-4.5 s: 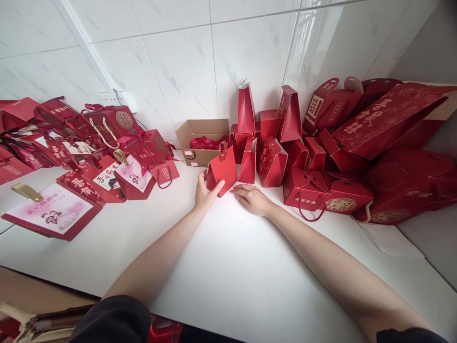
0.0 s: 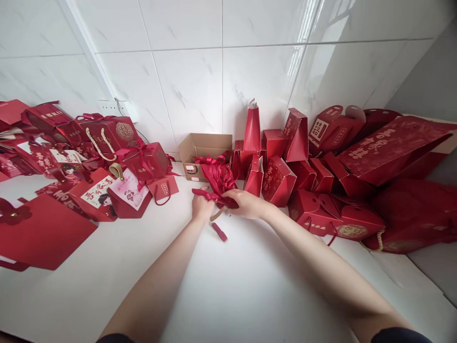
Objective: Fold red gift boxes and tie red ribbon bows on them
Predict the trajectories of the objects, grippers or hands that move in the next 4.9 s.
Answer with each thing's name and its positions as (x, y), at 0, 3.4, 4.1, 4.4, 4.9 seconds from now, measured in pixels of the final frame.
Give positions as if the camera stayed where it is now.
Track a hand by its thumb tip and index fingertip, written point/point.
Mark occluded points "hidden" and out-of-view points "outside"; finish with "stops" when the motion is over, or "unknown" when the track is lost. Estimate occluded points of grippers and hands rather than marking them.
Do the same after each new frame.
bunch of red ribbons: (218, 178) (209, 162) (214, 162) stops
right hand: (230, 209)/(223, 199) (214, 164)/(215, 166) (234, 197)/(228, 198) (227, 190)/(228, 193) (237, 201)/(232, 202)

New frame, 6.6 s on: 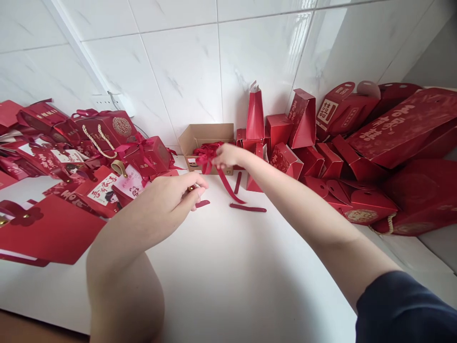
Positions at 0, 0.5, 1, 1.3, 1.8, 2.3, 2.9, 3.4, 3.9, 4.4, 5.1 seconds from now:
bunch of red ribbons: (211, 156) (216, 147) stops
dark red handle strap: (201, 204) (201, 204) (247, 236) (260, 253) (266, 232) (261, 218) (261, 230) (262, 232) (262, 235) (261, 236) (261, 232)
left hand: (203, 189)/(205, 197) (209, 193)/(214, 191) (254, 217)/(259, 195) (256, 228)/(269, 215) (256, 232)/(263, 206) (254, 223)/(259, 207) (254, 216)/(257, 210) (254, 217)/(256, 213) (252, 218)/(253, 221) (253, 218)/(256, 219) (253, 216)/(257, 215)
right hand: (213, 164)/(215, 164) (225, 171)/(222, 172) (264, 215)/(256, 215) (258, 225)/(259, 227) (256, 221)/(256, 224) (257, 223)/(258, 223) (261, 214)/(259, 216) (260, 217)/(259, 218) stops

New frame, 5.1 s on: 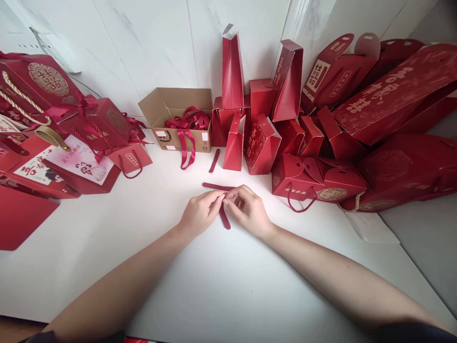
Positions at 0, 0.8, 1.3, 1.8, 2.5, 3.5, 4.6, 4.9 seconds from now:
left hand: (220, 199)/(225, 197) (221, 195)/(226, 196) (224, 198)/(227, 201) (224, 197)/(224, 201) (225, 200)/(224, 203) (225, 197)/(222, 205) (215, 197)/(215, 200) (204, 187)/(205, 175)
right hand: (226, 202)/(228, 200) (231, 199)/(229, 199) (231, 198)/(230, 199) (231, 198)/(229, 199) (229, 198)/(226, 199) (229, 200)/(222, 197) (243, 191)/(239, 189) (243, 192)/(238, 191)

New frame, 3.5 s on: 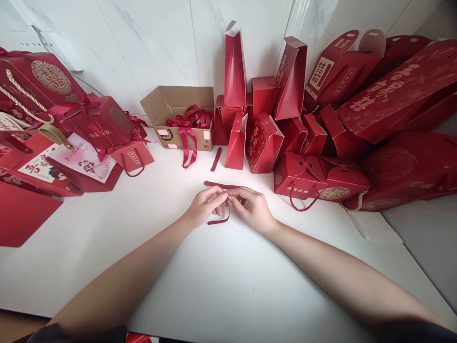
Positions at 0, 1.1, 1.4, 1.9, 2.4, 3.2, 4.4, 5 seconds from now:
dark red handle strap: (221, 185) (229, 187) (224, 186) (220, 169) (227, 187) (237, 220) (228, 216) (222, 207)
left hand: (227, 195)/(224, 203) (217, 195)/(217, 198) (206, 185)/(207, 173) (207, 178)/(206, 175) (224, 189)/(222, 186) (230, 197)/(225, 197) (231, 197)/(226, 198) (230, 197)/(231, 190)
right hand: (231, 198)/(224, 196) (245, 189)/(241, 187) (245, 191)/(240, 189) (241, 192)/(237, 191) (242, 187)/(233, 185) (234, 200)/(232, 198) (235, 200)/(235, 199) (234, 196)/(231, 194)

